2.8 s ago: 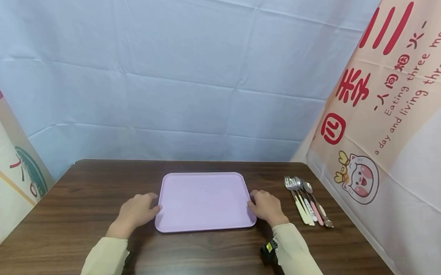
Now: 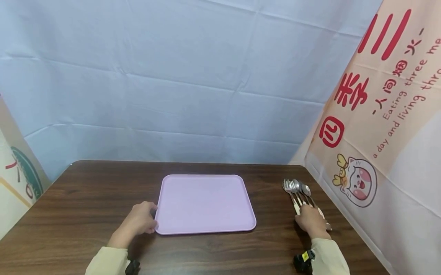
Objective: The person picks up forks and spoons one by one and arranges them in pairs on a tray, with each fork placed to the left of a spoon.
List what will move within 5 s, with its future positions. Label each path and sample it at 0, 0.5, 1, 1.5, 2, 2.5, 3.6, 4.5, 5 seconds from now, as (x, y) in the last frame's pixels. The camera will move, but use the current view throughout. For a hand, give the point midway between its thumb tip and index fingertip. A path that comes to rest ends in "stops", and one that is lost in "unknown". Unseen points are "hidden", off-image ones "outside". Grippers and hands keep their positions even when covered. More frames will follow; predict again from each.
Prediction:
fork with cream handle: (294, 201) (294, 201) (293, 201) (292, 202) (290, 199) (288, 199) (262, 198) (236, 197) (220, 198)
right hand: (304, 215) (304, 216) (304, 219) (304, 218) (304, 215) (301, 214) (273, 211) (248, 209) (231, 210)

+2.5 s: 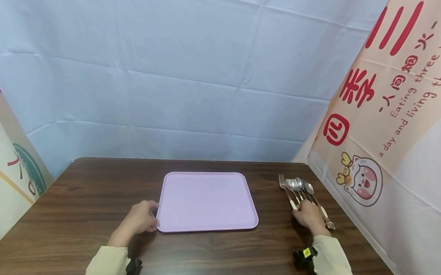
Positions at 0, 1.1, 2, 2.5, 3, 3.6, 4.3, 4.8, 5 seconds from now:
fork with cream handle: (290, 198) (264, 197) (238, 195) (222, 197) (211, 196) (199, 196) (187, 198) (179, 200) (178, 199)
right hand: (304, 213) (275, 209) (250, 207) (233, 208) (222, 209) (208, 209) (194, 210) (186, 212) (183, 214)

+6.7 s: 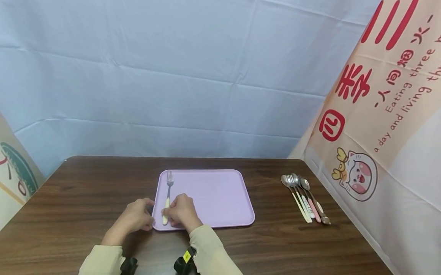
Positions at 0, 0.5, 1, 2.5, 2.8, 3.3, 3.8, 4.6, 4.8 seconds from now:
right hand: (172, 212) (171, 213) (170, 212) (172, 213) (172, 213) (178, 211) (196, 206) (219, 199) (224, 199)

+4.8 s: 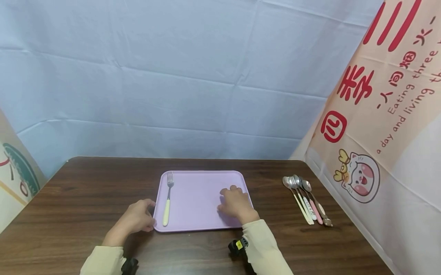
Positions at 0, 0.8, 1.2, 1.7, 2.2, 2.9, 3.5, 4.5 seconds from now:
right hand: (225, 200) (243, 198) (251, 198) (266, 199) (277, 198) (288, 201) (297, 203) (302, 209)

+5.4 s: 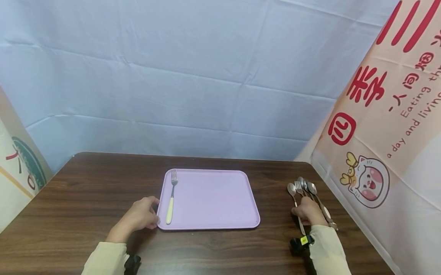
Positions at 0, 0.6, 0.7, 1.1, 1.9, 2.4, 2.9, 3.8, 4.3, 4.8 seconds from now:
spoon with cream handle: (298, 209) (297, 208) (297, 208) (297, 208) (296, 202) (284, 201) (270, 200) (244, 199) (228, 199) (212, 199)
right hand: (303, 211) (302, 212) (302, 212) (303, 211) (301, 206) (289, 206) (276, 205) (252, 204) (235, 204) (219, 205)

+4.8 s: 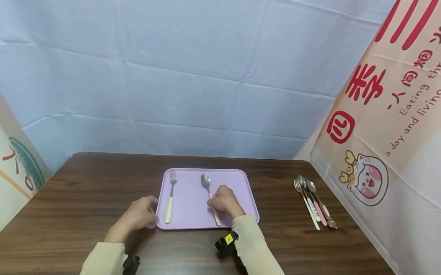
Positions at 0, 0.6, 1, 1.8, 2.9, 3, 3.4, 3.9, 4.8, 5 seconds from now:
spoon with cream handle: (212, 199) (201, 199) (195, 199) (188, 198) (184, 196) stops
right hand: (218, 205) (207, 205) (201, 204) (194, 200) (189, 199) (189, 199) (190, 200) (190, 200) (187, 202) (187, 204)

